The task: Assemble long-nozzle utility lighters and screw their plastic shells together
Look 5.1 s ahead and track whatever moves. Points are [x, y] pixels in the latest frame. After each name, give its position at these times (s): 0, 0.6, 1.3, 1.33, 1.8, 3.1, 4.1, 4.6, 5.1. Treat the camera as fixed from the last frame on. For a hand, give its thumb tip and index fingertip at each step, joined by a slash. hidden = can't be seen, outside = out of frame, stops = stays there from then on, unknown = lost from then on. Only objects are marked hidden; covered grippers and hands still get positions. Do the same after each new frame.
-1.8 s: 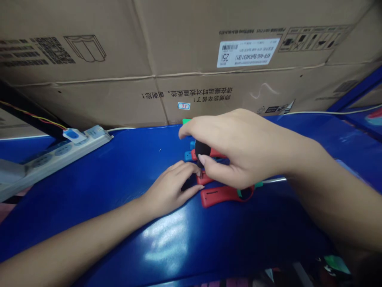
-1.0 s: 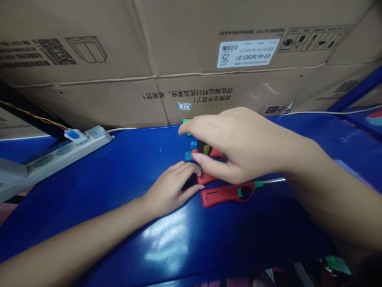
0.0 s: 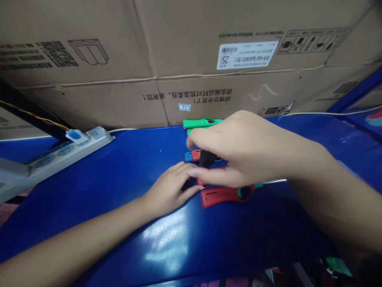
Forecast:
black and yellow screwdriver: [206, 159] [204, 154] [208, 156] [206, 156] [232, 135] [245, 132] [228, 138] [217, 145] [217, 146]
red utility lighter: [203, 183] [206, 181] [206, 180] [207, 179] [227, 175] [234, 190] stops
red utility lighter: [197, 155] [197, 155] [197, 155] [197, 155] [197, 155] [197, 155] [230, 172] stops
left hand: [202, 187]/[201, 179] [202, 187]/[202, 177] [202, 188]/[201, 179] [202, 188]/[201, 179] [203, 187]/[203, 182] [159, 145]/[156, 154] [205, 181]/[208, 169] stops
right hand: [199, 163]/[196, 151] [198, 160]/[191, 150] [205, 161]/[201, 156] [206, 162]/[199, 154] [226, 133]/[214, 126] [240, 140]/[250, 144] [213, 146]/[224, 148] [203, 150]/[211, 152] [204, 150]/[215, 154]

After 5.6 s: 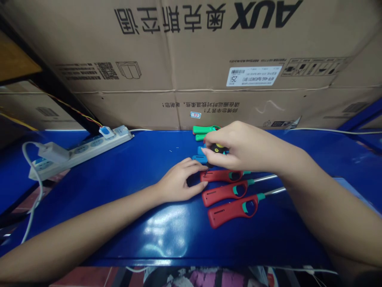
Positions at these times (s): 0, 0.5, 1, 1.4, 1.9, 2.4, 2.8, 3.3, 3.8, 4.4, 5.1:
black and yellow screwdriver: [217, 149] [212, 147] [213, 147] [212, 148] [211, 150] [203, 150] [204, 148] [209, 148] [209, 150] stops
red utility lighter: [227, 175] [229, 174] [229, 175] [227, 175] [225, 175] [209, 176] [212, 176] [224, 175] [223, 175] [221, 176] [220, 176]
left hand: [208, 186]/[211, 170] [220, 225]/[215, 160] [214, 213]/[214, 166] [215, 212]/[213, 166] [215, 209]/[215, 166] [203, 179]/[206, 174] [204, 180]/[209, 170] [201, 183]/[211, 168] [198, 190]/[211, 169] [200, 183]/[211, 170] [207, 182]/[211, 170]
right hand: [204, 152]/[214, 156] [202, 147]/[209, 151] [203, 148]/[211, 154] [201, 149]/[209, 154] [201, 151]/[210, 155] [196, 150]/[195, 149] [199, 150]/[195, 144] [201, 147]/[198, 142] [201, 153]/[202, 146] [203, 155]/[200, 146] [206, 152]/[191, 141]

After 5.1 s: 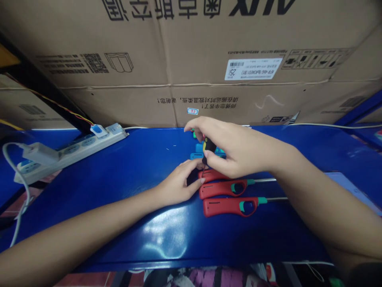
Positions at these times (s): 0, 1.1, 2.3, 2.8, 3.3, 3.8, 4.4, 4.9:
red utility lighter: [220, 175] [223, 175] [221, 175] [218, 175] [218, 175] [213, 176] [204, 176] [221, 175]
left hand: [205, 180]/[209, 168] [203, 180]/[205, 171] [204, 181]/[203, 174] stops
right hand: [204, 150]/[188, 138] [201, 155]/[198, 145] [202, 155]/[198, 143] [202, 155]/[198, 147] [198, 155]/[201, 146] [201, 157]/[196, 144] [205, 160]/[199, 147] [201, 160]/[197, 148]

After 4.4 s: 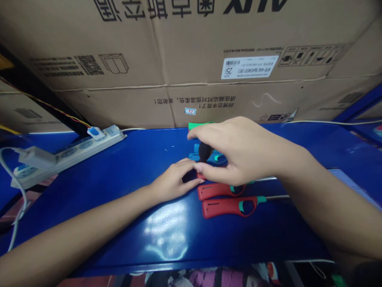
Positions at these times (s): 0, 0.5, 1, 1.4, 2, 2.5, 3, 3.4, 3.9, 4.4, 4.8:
black and yellow screwdriver: [205, 151] [204, 151] [232, 161] [248, 176] [240, 176] [239, 186] [234, 182] [237, 183] [242, 179] [265, 149] [269, 137]
red utility lighter: [237, 206] [237, 206] [237, 206] [238, 207] [236, 206] [234, 206] [230, 200] [229, 198] [231, 192] [248, 156] [250, 141]
red utility lighter: [228, 190] [228, 190] [228, 190] [228, 190] [228, 188] [227, 188] [224, 189] [223, 185] [225, 181] [245, 146] [250, 133]
red utility lighter: [203, 176] [220, 175] [223, 173] [223, 172] [225, 173] [224, 173] [224, 175] [223, 176] [225, 172] [245, 141] [251, 126]
blue utility lighter: [211, 158] [211, 158] [211, 158] [211, 158] [211, 158] [211, 158] [211, 158] [211, 158] [211, 158] [212, 158] [218, 176]
blue utility lighter: [213, 151] [213, 151] [213, 151] [213, 151] [213, 151] [213, 151] [213, 151] [213, 151] [213, 151] [210, 150] [219, 167]
blue utility lighter: hidden hidden [219, 144] [219, 144] [219, 144] [219, 144] [219, 144] [219, 144] [219, 144] [223, 150] [226, 154]
red utility lighter: hidden hidden [220, 138] [220, 138] [220, 138] [220, 138] [220, 138] [220, 138] [220, 138] [222, 143] [224, 146]
green utility lighter: hidden hidden [212, 133] [212, 133] [212, 133] [212, 133] [212, 133] [212, 133] [212, 133] [218, 131] [216, 140]
green utility lighter: [198, 125] [198, 125] [198, 125] [198, 125] [198, 125] [198, 125] [198, 125] [198, 125] [198, 125] [220, 126] [219, 134]
left hand: [203, 180]/[202, 175] [203, 182]/[202, 175] [203, 179]/[202, 176] [200, 173]/[201, 173] [188, 150]/[183, 153] [166, 146]/[162, 153] [175, 149]/[174, 144] [169, 147]/[171, 148] [190, 146]/[190, 134] [222, 135]/[214, 125] [225, 153]/[220, 134]
right hand: [202, 160]/[196, 148] [198, 160]/[194, 148] [235, 166]/[239, 170] [252, 216]/[233, 177] [249, 201]/[242, 184] [245, 202]/[241, 188] [242, 194]/[243, 190] [242, 192]/[240, 188] [239, 186]/[242, 183] [257, 157]/[257, 153] [261, 142]/[259, 137]

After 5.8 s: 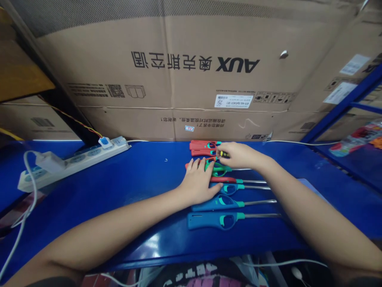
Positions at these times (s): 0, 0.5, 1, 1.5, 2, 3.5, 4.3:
black and yellow screwdriver: [223, 154] [233, 162] [236, 165] [232, 176] [232, 169] [232, 188] [239, 172]
red utility lighter: [225, 180] [223, 180] [223, 180] [220, 180] [217, 173] [215, 175] [215, 175]
left hand: [223, 186]/[215, 163] [196, 167]/[198, 159] [196, 175]/[201, 159] [198, 182]/[206, 170] [197, 179]/[204, 173] [203, 207]/[191, 201] [195, 229]/[195, 213]
right hand: [220, 158]/[219, 158] [230, 166]/[228, 163] [230, 167]/[227, 163] [222, 184]/[225, 179] [223, 172]/[224, 172] [229, 194]/[229, 192] [223, 176]/[221, 177]

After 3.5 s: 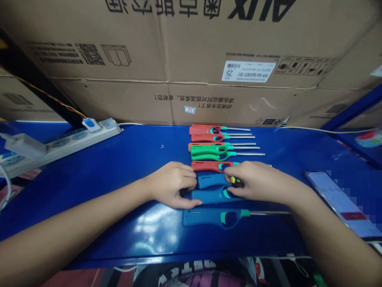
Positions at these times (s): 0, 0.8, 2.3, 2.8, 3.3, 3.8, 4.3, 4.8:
black and yellow screwdriver: [236, 182] [254, 169] [183, 211] [189, 220] [198, 209] [200, 214] [198, 216] [203, 215]
blue utility lighter: [220, 217] [221, 218] [193, 218] [186, 223] [204, 216] [202, 217] [196, 220] [193, 218]
blue utility lighter: [220, 195] [226, 206] hidden hidden hidden hidden hidden hidden
left hand: [201, 203]/[188, 195] [191, 228]/[192, 210] [196, 226]/[192, 207] [194, 225]/[192, 210] [197, 229]/[198, 213] [197, 228]/[198, 214] [197, 228]/[200, 213] [197, 228]/[197, 217]
right hand: [232, 188]/[233, 185] [229, 173]/[225, 175] [170, 219]/[176, 207] [181, 230]/[190, 224] [188, 219]/[201, 213] [186, 218]/[186, 211] [187, 224]/[186, 211] [194, 222]/[179, 206]

